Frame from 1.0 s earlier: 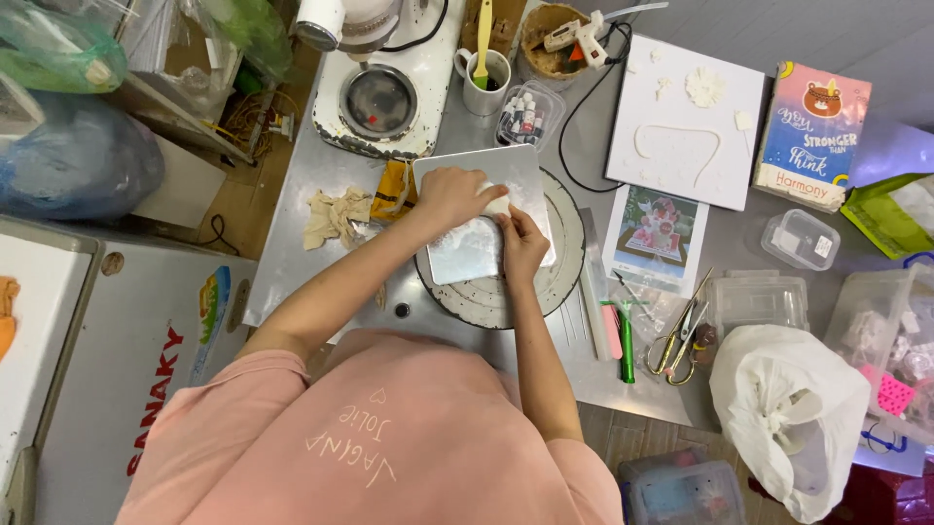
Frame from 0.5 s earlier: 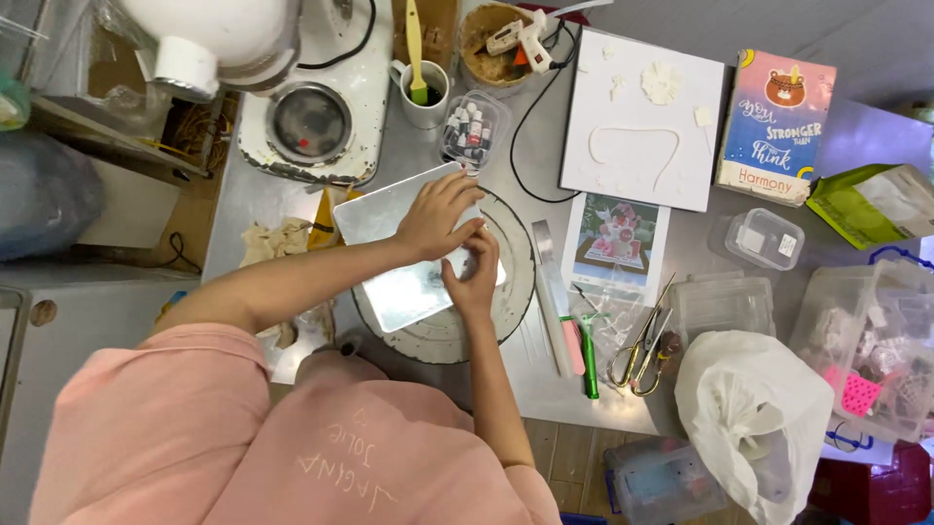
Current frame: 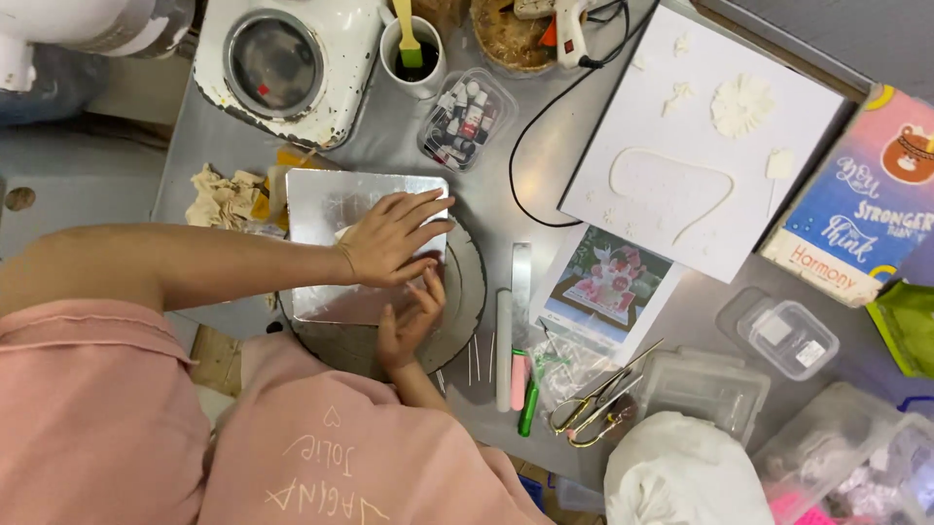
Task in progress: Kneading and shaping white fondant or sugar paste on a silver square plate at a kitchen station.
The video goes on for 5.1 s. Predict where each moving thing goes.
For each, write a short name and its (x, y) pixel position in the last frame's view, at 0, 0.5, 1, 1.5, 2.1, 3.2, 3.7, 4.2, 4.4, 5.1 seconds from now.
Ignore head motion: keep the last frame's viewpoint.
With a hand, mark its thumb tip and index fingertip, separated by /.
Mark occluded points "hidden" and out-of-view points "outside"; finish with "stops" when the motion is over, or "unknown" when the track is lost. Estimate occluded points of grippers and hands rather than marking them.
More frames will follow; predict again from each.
white fondant lump: (399, 256) (391, 265) (384, 275) (385, 267) (370, 272) (377, 261) (340, 281) (326, 241) (321, 250) (306, 278)
silver square plate: (365, 246) (381, 258) (378, 251) (380, 250) (376, 262) (376, 255) (370, 267) (349, 267) (339, 275) (341, 275)
small bottle with black cap: (265, 339) (265, 339) (265, 339) (265, 339) (265, 339) (183, 250) (123, 296) stops
left hand: (430, 261)/(449, 222) (442, 273)/(462, 246) (389, 252)/(400, 227) (374, 271)/(376, 265) (309, 302)/(309, 283) (217, 241)/(201, 220) (302, 287)/(299, 256) (339, 283)/(337, 271) (321, 277)/(317, 268) (225, 286)/(222, 286)
right hand: (391, 303)/(413, 287) (365, 314)/(407, 293) (381, 308)/(419, 286) (402, 286)/(420, 252) (369, 273)/(378, 257) (370, 270)/(385, 235) (353, 290)/(340, 275) (317, 245)/(323, 216) (282, 274)/(286, 247) (300, 253)/(309, 269)

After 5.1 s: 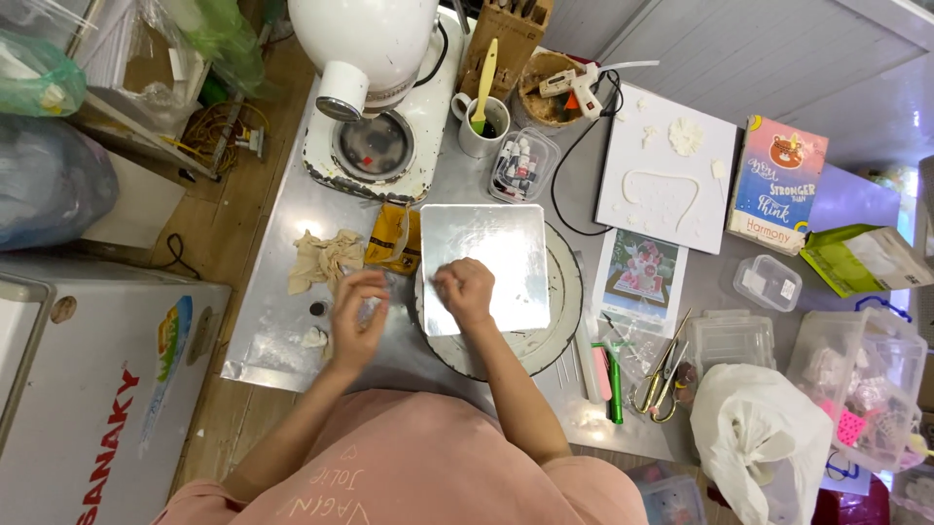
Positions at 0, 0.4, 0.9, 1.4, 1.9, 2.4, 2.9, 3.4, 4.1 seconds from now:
white fondant lump: (442, 287) (497, 273) (480, 312) (587, 367) (655, 362) (559, 365) (564, 362) (660, 365) (591, 365)
silver square plate: (485, 268) (497, 263) (558, 331) stops
left hand: (385, 300)/(386, 298) (445, 293)/(474, 289) (493, 299)/(501, 290) (533, 384)/(572, 343) (589, 421)/(593, 380) (571, 341)/(578, 319) (548, 329)/(558, 353) (653, 466)/(653, 388) (614, 347)/(605, 299)
right hand: (440, 265)/(440, 282) (521, 254)/(512, 256) (554, 382)/(559, 369) (563, 370)/(598, 340) (702, 355)/(659, 348) (599, 439)/(615, 410) (570, 416)/(581, 399) (653, 346)/(647, 338) (588, 439)/(625, 405)

